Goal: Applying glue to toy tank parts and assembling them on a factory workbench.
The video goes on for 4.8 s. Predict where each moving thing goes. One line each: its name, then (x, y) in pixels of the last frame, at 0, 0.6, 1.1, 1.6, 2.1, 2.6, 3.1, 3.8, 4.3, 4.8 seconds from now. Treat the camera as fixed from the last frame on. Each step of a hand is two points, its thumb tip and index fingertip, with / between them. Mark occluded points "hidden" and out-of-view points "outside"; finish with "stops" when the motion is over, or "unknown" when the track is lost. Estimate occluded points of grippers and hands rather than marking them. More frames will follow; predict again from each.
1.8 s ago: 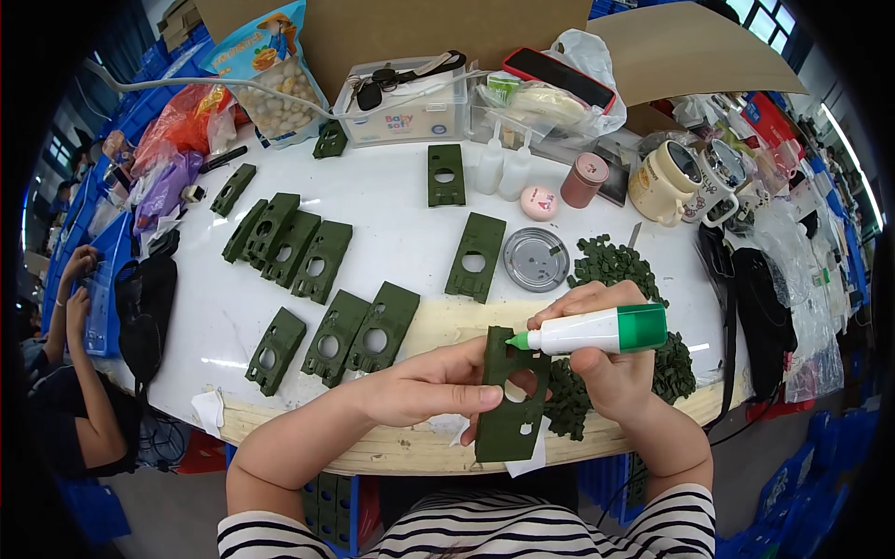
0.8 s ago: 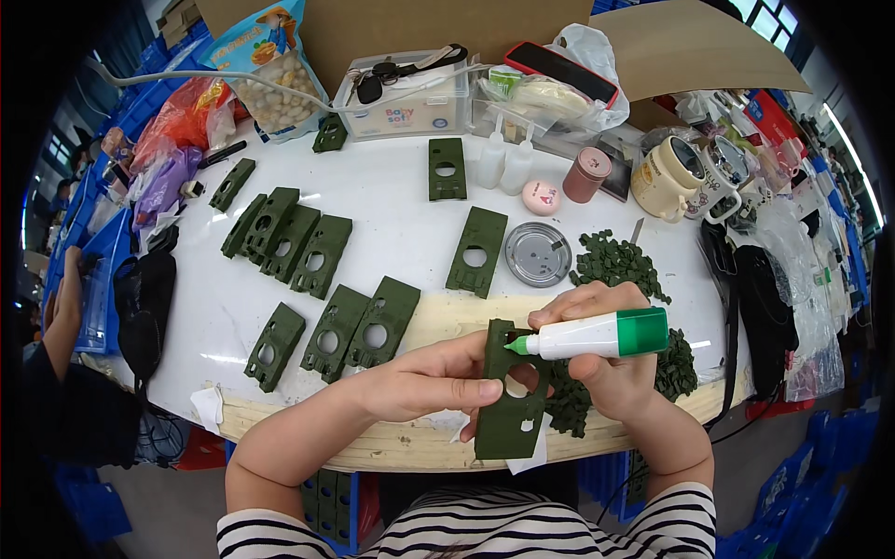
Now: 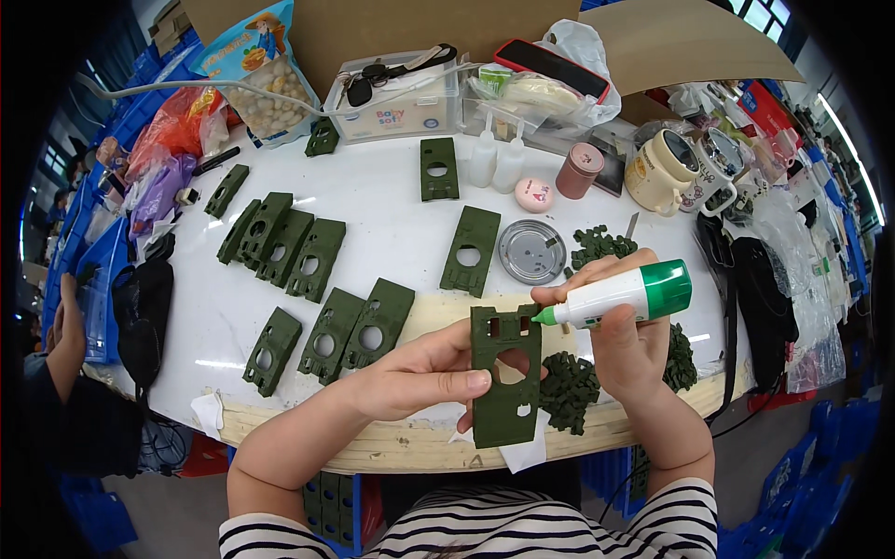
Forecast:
green toy tank hull: (506, 376) (506, 376) (503, 374) (502, 374) (486, 363) (198, 358) (252, 349) (459, 265) (465, 292) (469, 323)
white and green glue bottle: (620, 296) (618, 299) (619, 304) (614, 307) (641, 293) (714, 333) (636, 418) (635, 407) stops
small green hatch piece: hidden hidden hidden hidden hidden hidden hidden hidden (580, 269) (580, 299)
left hand: (489, 374)/(525, 326) (490, 373)/(524, 327) (485, 370)/(523, 320) (483, 371)/(522, 321) (485, 411)/(513, 299) (199, 377)/(174, 353) (241, 391)/(215, 327) (439, 301)/(435, 219) (471, 335)/(444, 247) (477, 369)/(439, 277)
right hand: (617, 314)/(598, 282) (611, 316)/(597, 280) (607, 329)/(599, 287) (598, 329)/(598, 288) (676, 260)/(622, 249) (708, 285)/(676, 238) (639, 381)/(622, 361) (619, 296)/(624, 289) (593, 268)/(579, 239) (594, 296)/(578, 289)

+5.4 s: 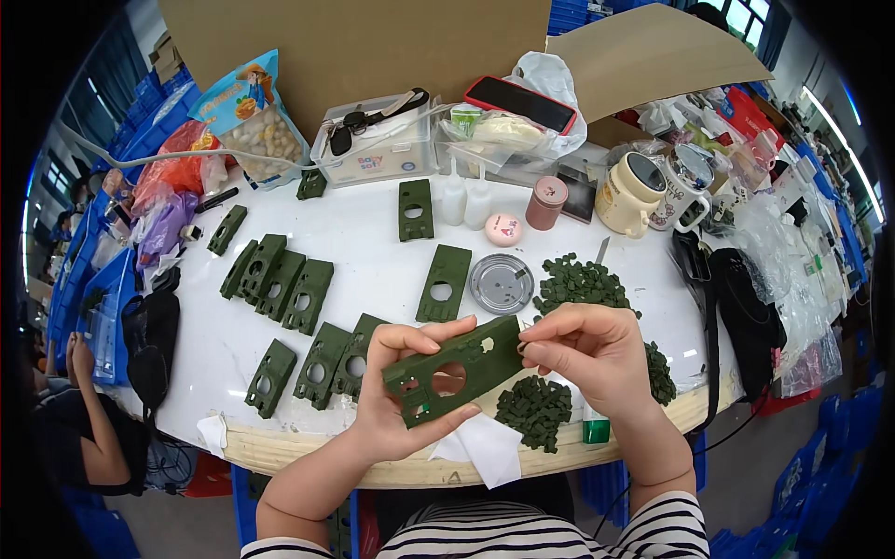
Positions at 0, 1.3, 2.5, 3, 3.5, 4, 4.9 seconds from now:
green toy tank hull: (454, 370) (462, 385) (444, 358) (426, 333) (440, 338) (411, 318) (487, 397)
small green hatch piece: (523, 347) (500, 357) hidden hidden hidden hidden hidden
left hand: (470, 410)/(435, 346) (485, 421)/(446, 366) (462, 396)/(416, 329) (431, 369)/(401, 291) (437, 367)/(431, 281) (403, 344)/(402, 264) (477, 417)/(502, 348)
right hand: (534, 351)/(525, 335) (509, 365)/(514, 357) (530, 345)/(552, 346) (538, 404)/(540, 400) (537, 418)/(539, 416) (540, 409)/(537, 405) (535, 358)/(532, 352)

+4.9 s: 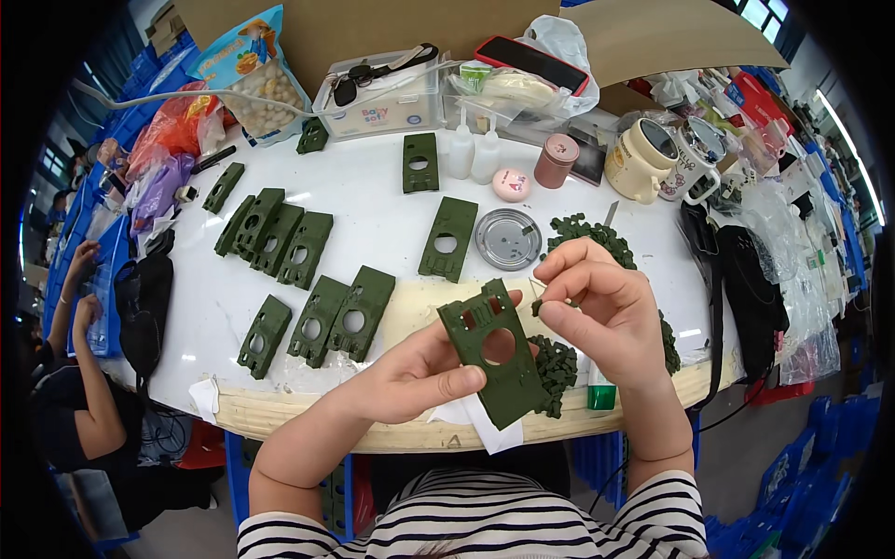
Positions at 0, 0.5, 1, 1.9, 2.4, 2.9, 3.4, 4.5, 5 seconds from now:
green toy tank hull: (494, 352) (499, 356) (499, 356) (506, 367) (485, 366) (478, 354) (459, 361) (403, 261) (427, 274)
small green plastic piece: (537, 306) (495, 339) (494, 338) hidden hidden hidden hidden hidden hidden
left hand: (484, 373)/(509, 302) (503, 386)/(515, 311) (502, 384)/(515, 310) (492, 393)/(514, 321) (453, 342)/(516, 335) (446, 327)/(506, 326) (430, 323)/(492, 353) (391, 267)/(418, 220) (421, 287)/(441, 233)
right hand: (547, 311)/(544, 304) (512, 348)/(516, 339) (511, 346)/(517, 339) (520, 340)/(541, 333) (630, 330)/(637, 326) (635, 343)/(638, 339) (547, 301)/(538, 289) (544, 297)/(539, 283) (530, 312)/(522, 295)

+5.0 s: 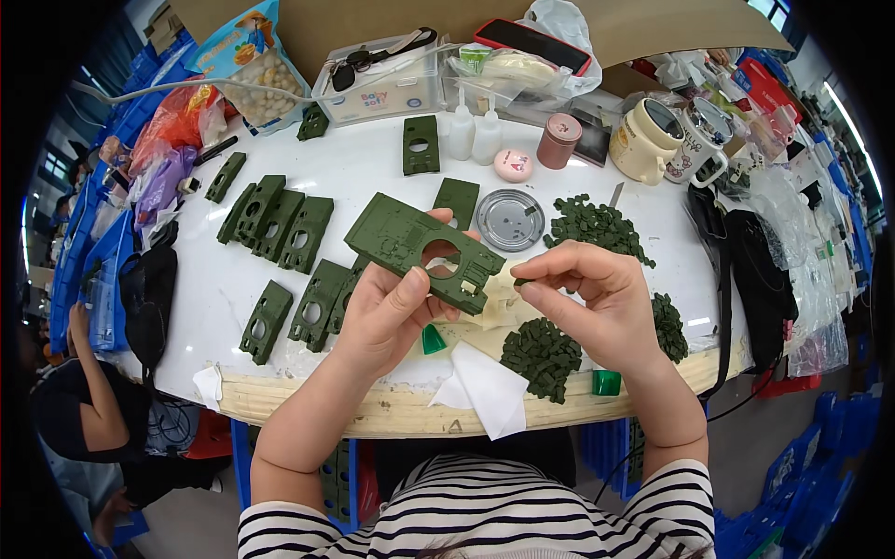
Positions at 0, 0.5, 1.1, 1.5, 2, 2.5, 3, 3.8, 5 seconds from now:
green toy tank hull: (425, 253) (426, 251) (438, 257) (444, 263) (448, 266) (448, 267) (447, 269) (433, 270) (463, 279)
small green plastic piece: (522, 282) (535, 282) (525, 291) (494, 306) (497, 308) (497, 309) (495, 312) hidden hidden
left hand: (417, 266)/(440, 212) (423, 263)/(441, 206) (451, 288)/(454, 212) (456, 294)/(460, 218) (461, 296)/(464, 222) (461, 300)/(464, 221) (465, 305)/(469, 228) (443, 299)/(464, 222) (445, 286)/(473, 247)
right hand: (531, 292)/(523, 274) (544, 287)/(533, 261) (534, 297)/(533, 288) (520, 318)/(525, 308) (515, 318)/(521, 311) (517, 318)/(522, 307) (516, 320)/(528, 311) (507, 345)/(498, 312) (550, 263)/(564, 273)

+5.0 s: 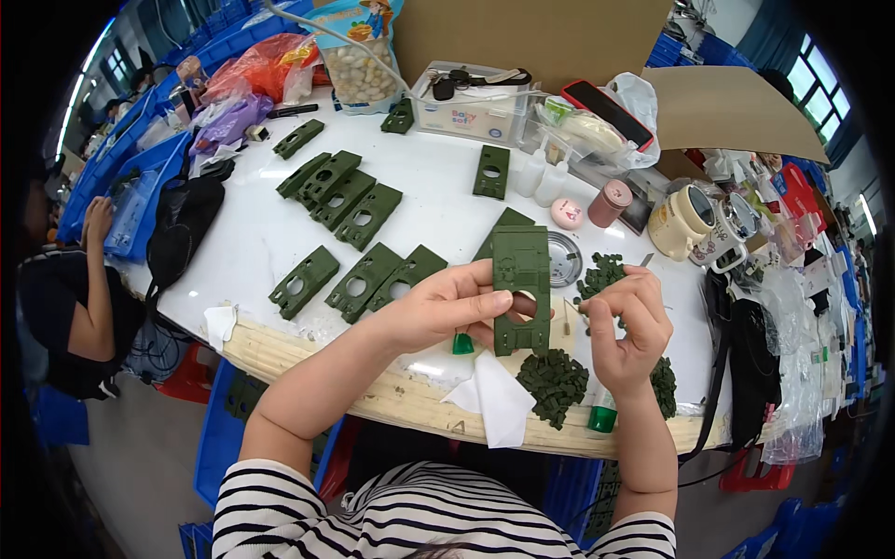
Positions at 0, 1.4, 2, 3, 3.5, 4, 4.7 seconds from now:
green toy tank hull: (522, 291) (280, 265) stops
white and green glue bottle: (603, 408) (603, 408) (606, 387) (614, 356) (552, 299) stops
white tissue: (492, 398) (492, 398) (500, 395) (410, 376) (396, 364) stops
pile of small green parts: (552, 384) (552, 384) (552, 384) (552, 384) (552, 384) (554, 390) (482, 387)
left hand: (503, 293)/(527, 271) (278, 280)/(279, 263) (486, 438)/(502, 421) (391, 367)/(405, 343) (467, 384)/(475, 367) (530, 449)/(551, 357) (482, 419)/(485, 354)
right hand: (590, 300)/(598, 311) (618, 325)/(628, 326) (596, 396)/(617, 366) (608, 370)/(626, 337) (556, 314)/(566, 286) (529, 431)/(567, 358) (483, 407)/(483, 365)

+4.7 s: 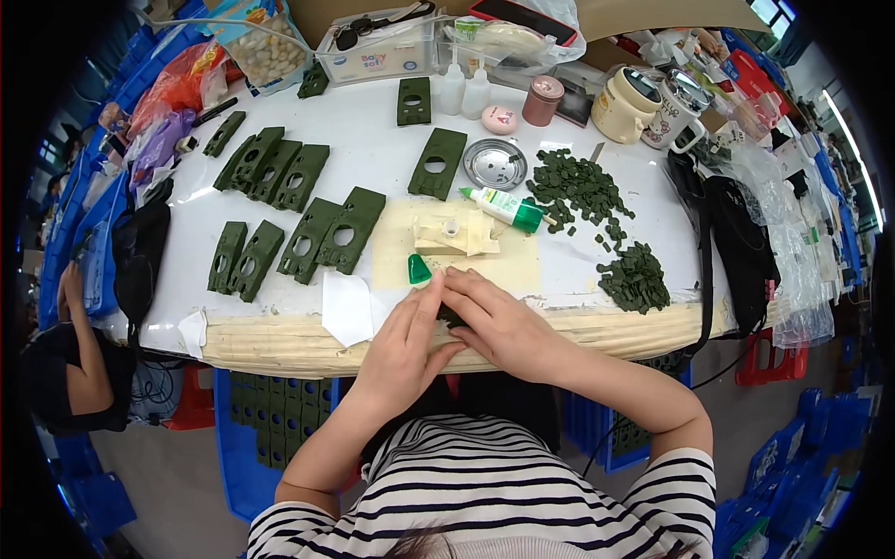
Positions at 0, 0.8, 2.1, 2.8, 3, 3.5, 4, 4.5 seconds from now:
pile of small green parts: (633, 277) (634, 276) (587, 300) (575, 290) (577, 295) (575, 292) (575, 292) (561, 293)
left hand: (460, 347)/(439, 274) (507, 374)/(517, 323) (564, 360)/(567, 321) (538, 323)/(549, 299) (543, 320)/(559, 298) (521, 359)/(525, 336) (479, 369)/(470, 324) (495, 337)/(500, 321)
right hand: (458, 335)/(443, 288) (641, 270)/(647, 252) (574, 332)/(559, 282) (587, 289)/(576, 257) (557, 258)/(552, 245) (541, 248)/(549, 243) (566, 218)/(562, 209) (537, 328)/(535, 275)

